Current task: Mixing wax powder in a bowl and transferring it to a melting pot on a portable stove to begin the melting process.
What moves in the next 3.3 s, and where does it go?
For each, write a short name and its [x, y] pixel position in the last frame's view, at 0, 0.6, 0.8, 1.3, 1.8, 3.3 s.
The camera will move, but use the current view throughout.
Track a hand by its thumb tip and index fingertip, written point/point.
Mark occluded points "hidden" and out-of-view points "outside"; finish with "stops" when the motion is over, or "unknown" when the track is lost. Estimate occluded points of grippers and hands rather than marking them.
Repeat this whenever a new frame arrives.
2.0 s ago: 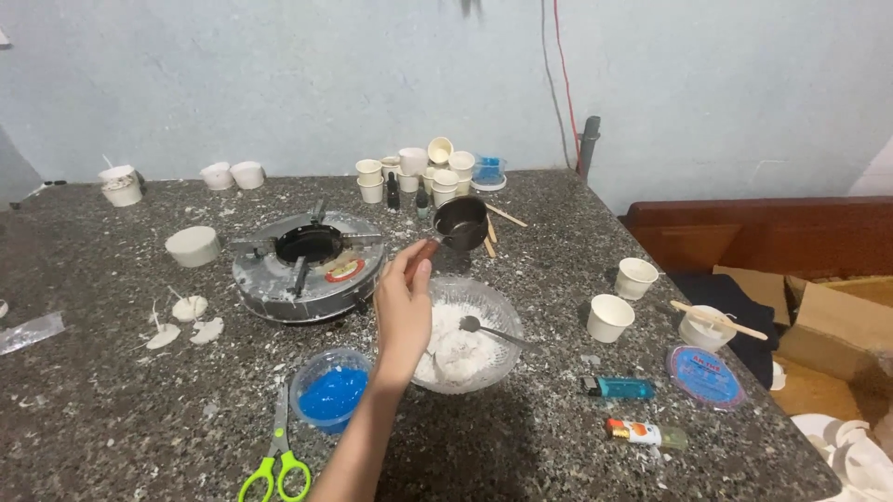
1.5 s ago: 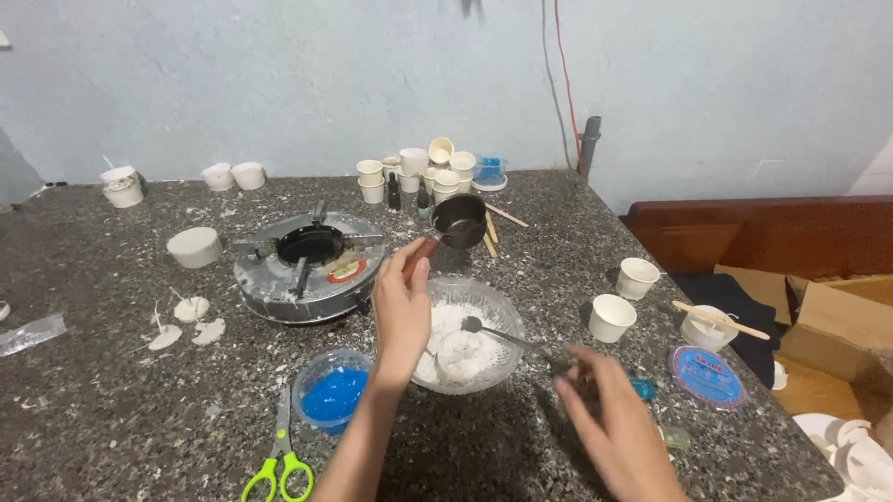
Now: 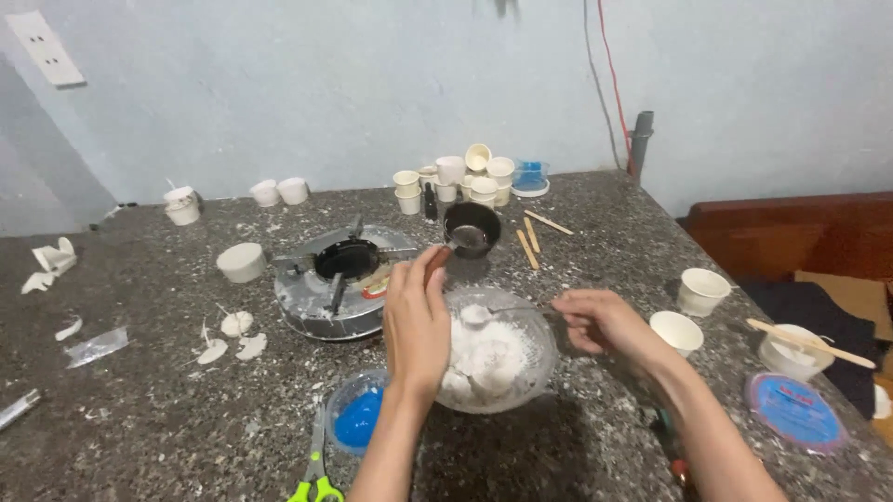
small black melting pot with wooden handle: [470, 230] [486, 257] [493, 255] [509, 263] [496, 265] [492, 274]
metal spoon: [516, 308] [538, 273] [541, 270] [535, 275] [537, 276] [532, 299]
left hand: [438, 274]/[439, 251] [436, 280]/[447, 263] [436, 279]/[450, 262] [447, 283]/[462, 267] [426, 292]/[448, 263] [423, 286]/[442, 268]
right hand: [555, 305]/[563, 324] [582, 278]/[589, 299] [583, 277]/[587, 299] [577, 287]/[574, 305] [575, 290]/[571, 292] [568, 301]/[559, 302]

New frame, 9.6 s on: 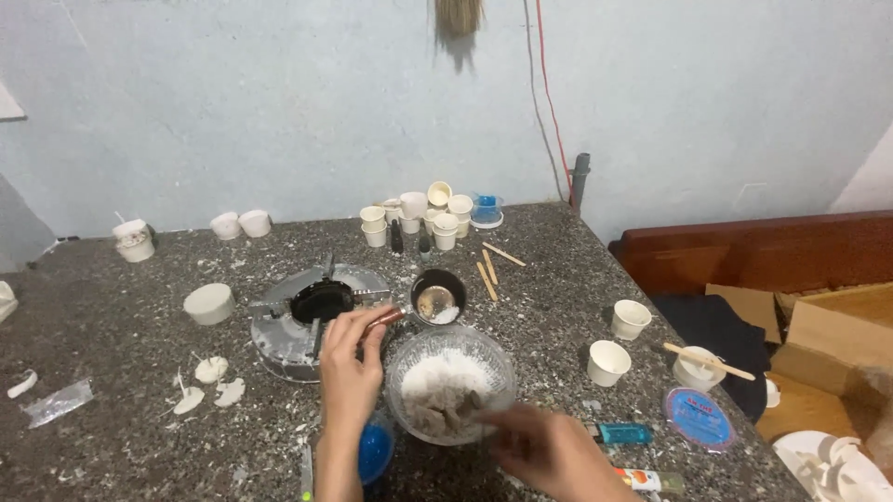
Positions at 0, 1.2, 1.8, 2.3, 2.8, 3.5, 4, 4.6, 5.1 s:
small black melting pot with wooden handle: [437, 297] [435, 301] [418, 308] [449, 319] stops
metal spoon: [481, 414] [464, 366] [487, 336] [481, 318] [471, 332] stops
left hand: [381, 328]/[386, 307] [383, 330]/[389, 310] [366, 335]/[372, 315] [392, 338]/[398, 321] stops
right hand: [496, 449]/[478, 414] [478, 358]/[487, 377] [510, 326]/[514, 349] [506, 327]/[501, 328] [494, 342]/[488, 339] [485, 348]/[482, 345] [482, 348]/[479, 353] [491, 338]/[483, 350] [488, 340]/[480, 353]

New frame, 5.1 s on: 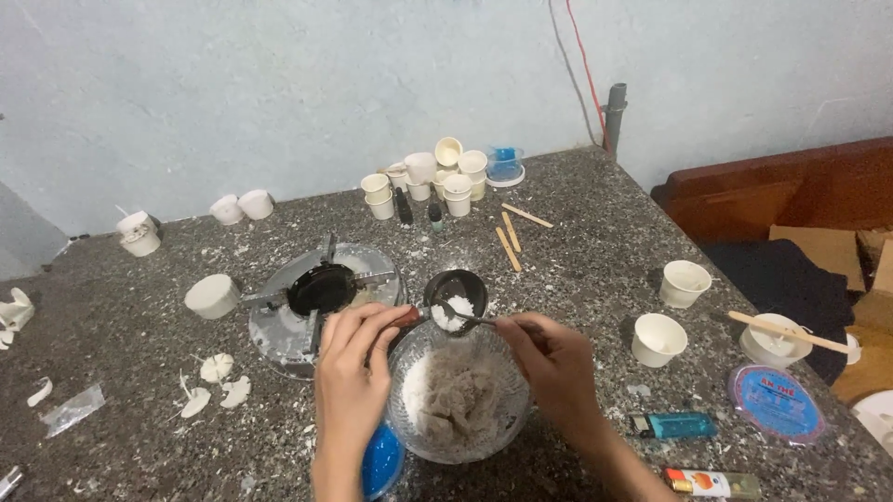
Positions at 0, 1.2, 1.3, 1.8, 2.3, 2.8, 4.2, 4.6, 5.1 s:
small black melting pot with wooden handle: [455, 301] [423, 285] [423, 286] [425, 286] [424, 288] [432, 291] [440, 292] [451, 296] [449, 296]
metal spoon: [477, 319] [492, 337] [492, 334] [479, 345] [484, 361] [472, 355] [499, 294] [494, 302] [496, 300]
left hand: [388, 335]/[403, 308] [361, 326]/[371, 302] [362, 326]/[371, 302] [365, 326]/[374, 304] [363, 328]/[373, 305] [373, 328]/[380, 304] [378, 330]/[387, 306] [383, 330]/[395, 307] [380, 332]/[395, 308]
right hand: [504, 328]/[496, 341] [515, 332]/[509, 353] [506, 334]/[499, 348] [491, 340]/[486, 352] [498, 354]/[514, 367] [483, 342]/[488, 357] [536, 301]/[532, 319] [520, 310]/[533, 310] [526, 308]/[538, 312]

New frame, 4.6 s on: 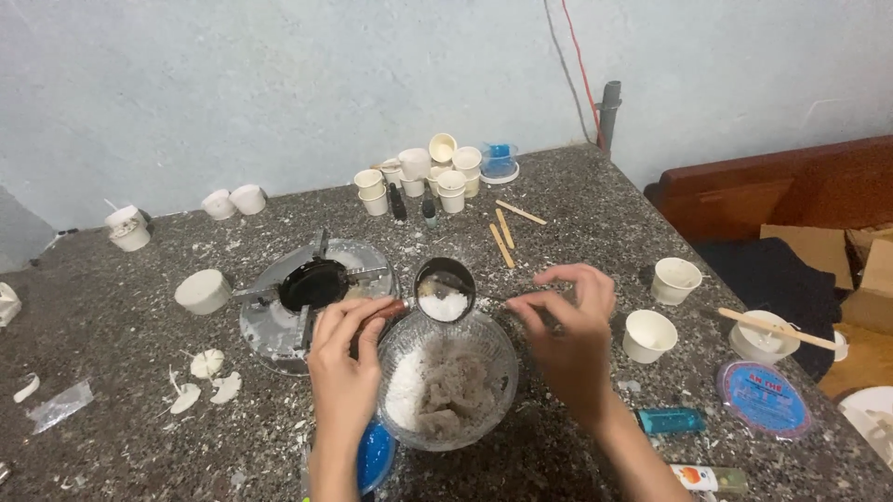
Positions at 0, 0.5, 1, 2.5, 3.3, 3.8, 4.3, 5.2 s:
small black melting pot with wooden handle: [442, 290] [440, 289] [402, 270] [405, 277] [409, 281] [408, 284] [410, 282] [451, 306]
metal spoon: [484, 296] [486, 294] [487, 325] [463, 377] [459, 352] [457, 383] [453, 362] [482, 303]
left hand: [374, 323]/[386, 301] [370, 326]/[386, 302] [338, 317]/[343, 297] [341, 317]/[348, 299] [347, 316]/[352, 298] [345, 316]/[351, 298] [346, 314]/[351, 296] [380, 324]/[393, 307]
right hand: [510, 304]/[523, 304] [516, 302]/[528, 306] [507, 307]/[512, 314] [469, 351]/[480, 357] [472, 343]/[479, 343] [470, 357]/[485, 372] [479, 339]/[483, 364] [503, 309]/[513, 310]

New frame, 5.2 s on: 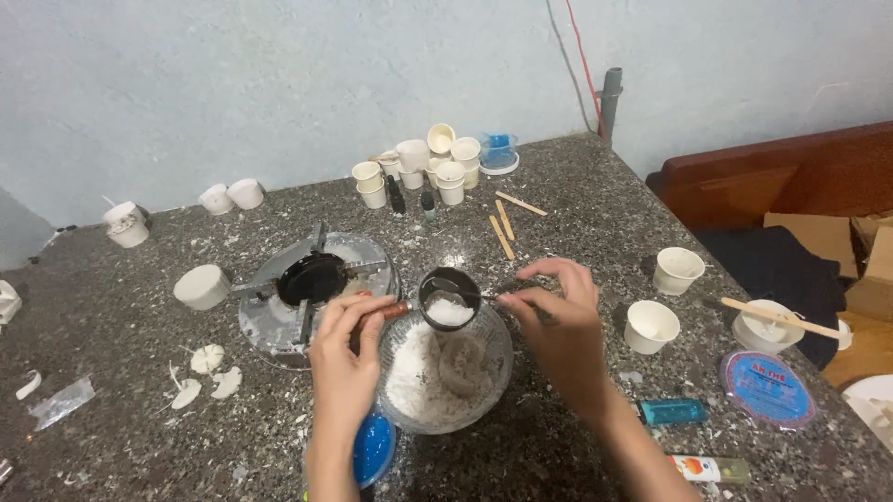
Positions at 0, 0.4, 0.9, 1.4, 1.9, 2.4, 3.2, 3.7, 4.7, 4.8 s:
small black melting pot with wooden handle: [448, 298] [460, 316] [456, 316] [450, 312] [451, 310] [445, 303] [451, 305] [441, 299] [430, 288] [431, 289]
metal spoon: [479, 296] [485, 303] [492, 320] [483, 352] [453, 359] [463, 342] [486, 301] [491, 314] [463, 360] [463, 360]
left hand: [376, 317]/[389, 300] [404, 331]/[403, 308] [413, 331]/[405, 319] [408, 329]/[399, 316] [408, 326]/[404, 325] [404, 325]/[397, 317] [407, 329]/[399, 312] [398, 325]/[391, 308] [389, 317]/[376, 308] [390, 316]/[377, 307]
right hand: [500, 301]/[511, 302] [503, 303]/[516, 307] [525, 298]/[525, 320] [496, 316]/[498, 332] [466, 336]/[468, 353] [481, 319]/[482, 335] [510, 299]/[521, 302] [519, 296]/[522, 318] [467, 342]/[483, 355] [468, 339]/[486, 358]

